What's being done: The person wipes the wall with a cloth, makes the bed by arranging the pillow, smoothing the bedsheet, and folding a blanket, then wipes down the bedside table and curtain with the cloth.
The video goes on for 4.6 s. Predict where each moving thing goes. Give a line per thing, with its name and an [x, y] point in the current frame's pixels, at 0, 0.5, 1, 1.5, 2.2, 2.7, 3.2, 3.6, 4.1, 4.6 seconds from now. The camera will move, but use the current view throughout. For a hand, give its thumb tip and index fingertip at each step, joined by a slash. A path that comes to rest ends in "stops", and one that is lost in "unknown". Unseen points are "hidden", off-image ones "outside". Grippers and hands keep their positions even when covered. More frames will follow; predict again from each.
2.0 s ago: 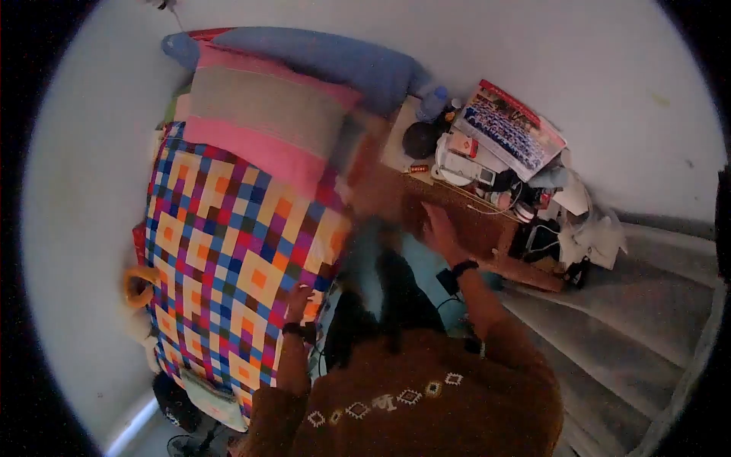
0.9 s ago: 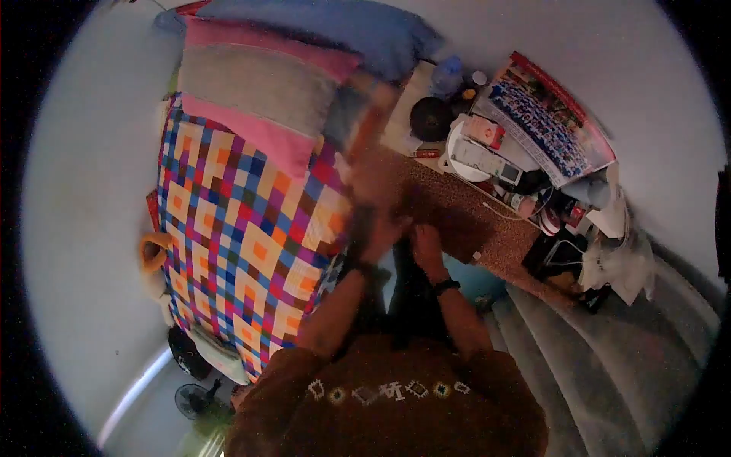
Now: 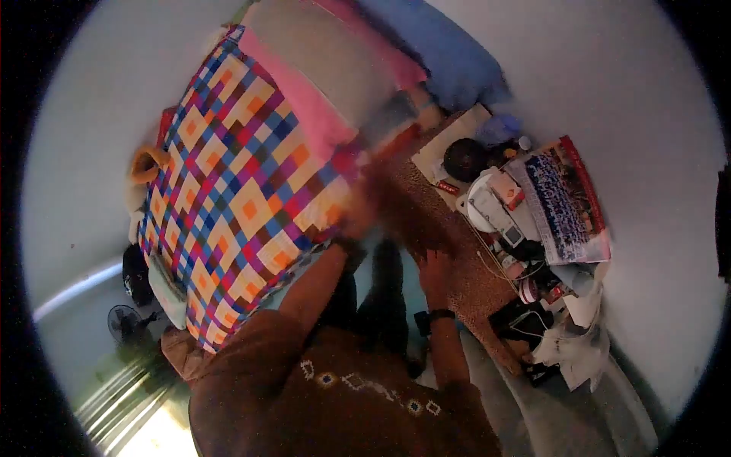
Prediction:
brown cloth: [409, 219] [410, 215] [412, 245] [415, 226] [414, 237] [396, 204] [408, 171] [407, 196] [428, 298] [464, 287]
small white paper: hidden hidden hidden hidden [439, 172] [439, 172] [439, 172] [439, 172] [440, 176] [430, 213]
left hand: [377, 193]/[371, 179] [364, 198]/[365, 187] [374, 223]/[384, 218] [356, 200]/[353, 193] [381, 217]/[371, 207] [370, 202]/[366, 193] [388, 178]/[389, 166] [395, 172]/[400, 162] [437, 174]/[435, 160] [426, 218]/[431, 199]
right hand: [423, 258]/[429, 248] [431, 258]/[436, 251] [432, 276]/[434, 270] [426, 254]/[429, 244] [430, 282]/[431, 278] [408, 251]/[410, 247] [417, 216]/[424, 212] [415, 250]/[417, 246] [448, 322]/[436, 314] [442, 350]/[444, 321]

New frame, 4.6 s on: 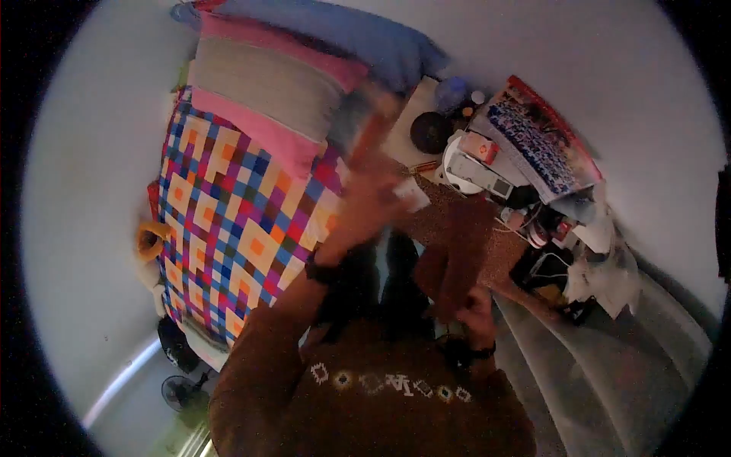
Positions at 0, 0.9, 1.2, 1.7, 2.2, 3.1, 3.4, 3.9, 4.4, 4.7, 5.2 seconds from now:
brown cloth: [455, 254] [389, 357] [482, 377] [483, 405] [499, 365] [487, 356] [495, 360] [509, 387] [520, 393] [468, 394] [471, 409]
plastic water bottle with blue cap: [450, 94] [450, 94] hidden hidden hidden hidden hidden [451, 90] [439, 108] [466, 254] [475, 335]
small white paper: [411, 195] [424, 287] [429, 339] [473, 349] hidden hidden hidden hidden hidden hidden hidden
left hand: [401, 202]/[400, 183] [375, 374]/[382, 360] [413, 432]/[428, 413] [476, 429]/[483, 428] [424, 299]/[418, 277] [413, 161]/[405, 143] [457, 112]/[448, 85] [459, 93]/[443, 69] [469, 138]/[447, 62] [474, 399]/[522, 299] [457, 398]/[510, 373]
right hand: [456, 318]/[450, 291] [406, 364]/[417, 352] [496, 375]/[509, 358] [470, 402]/[513, 395] [521, 374]/[533, 355] [480, 368]/[488, 356] [476, 372]/[485, 360] [518, 405]/[541, 396] [523, 399]/[561, 380] [455, 365]/[504, 342] [460, 378]/[504, 361]

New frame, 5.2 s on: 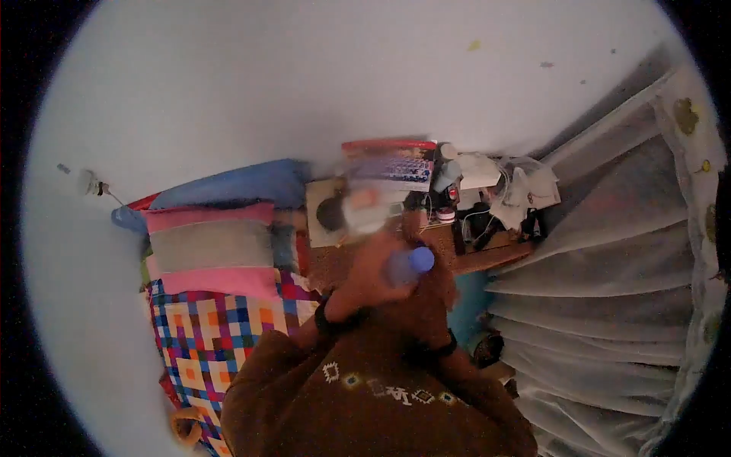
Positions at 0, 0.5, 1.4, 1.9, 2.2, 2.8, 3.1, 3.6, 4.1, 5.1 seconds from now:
brown cloth: [432, 291] [434, 306] [423, 293] [439, 262] [435, 279] [458, 287] [451, 260] [476, 264] [520, 314] [613, 329]
plastic water bottle with blue cap: [407, 266] [419, 284] [392, 268] [304, 198] [302, 176] [318, 172] [320, 168] [321, 171] [338, 180] [338, 180]
left hand: [410, 288]/[408, 244] [410, 298]/[423, 262] [399, 281]/[390, 242] [314, 196]/[293, 187] [315, 174]/[297, 171] [332, 177]/[319, 167] [333, 171]/[318, 162] [328, 179]/[316, 166] [498, 298]/[505, 272] [617, 308]/[617, 301]
right hand: [397, 275]/[410, 248] [425, 274]/[427, 254] [403, 269]/[404, 253] [443, 258]/[446, 245] [450, 277]/[454, 262] [465, 282]/[468, 269] [454, 268]/[461, 247] [474, 272]/[485, 254] [516, 318]/[527, 301] [615, 347]/[615, 340]

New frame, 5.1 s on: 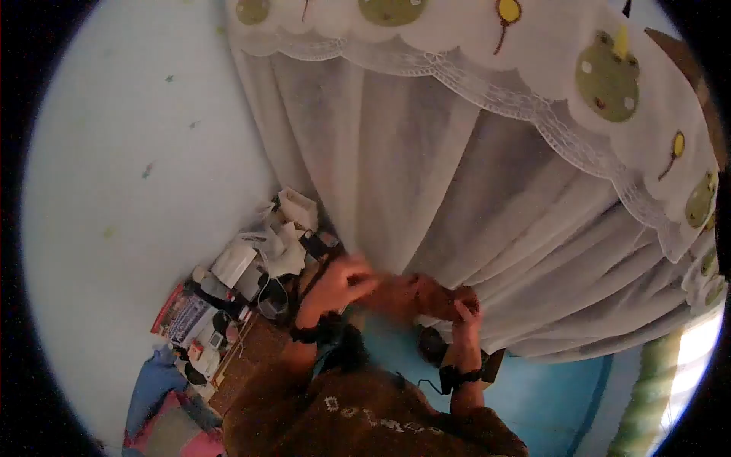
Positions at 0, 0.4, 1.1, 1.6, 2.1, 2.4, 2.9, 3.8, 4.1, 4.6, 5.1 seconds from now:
brown cloth: [417, 297] [436, 149] [439, 157] [424, 155] [406, 215] [423, 176] [426, 172] [417, 180] [413, 189] [410, 195] [394, 181]
left hand: [375, 285]/[372, 275] [375, 121]/[375, 112] [429, 160]/[426, 143] [390, 142]/[390, 122] [379, 210]/[378, 194] [390, 173]/[379, 153] [378, 159]/[373, 150] [404, 183]/[396, 161] [400, 193]/[392, 171] [398, 197]/[394, 183] [380, 172]/[378, 154]
right hand: [462, 299]/[461, 286] [493, 180]/[513, 179] [453, 184]/[467, 169] [451, 169]/[461, 159] [429, 223]/[435, 213] [457, 193]/[466, 186] [472, 191]/[482, 180] [429, 192]/[453, 186] [417, 205]/[442, 197] [404, 216]/[438, 198] [408, 204]/[439, 188]

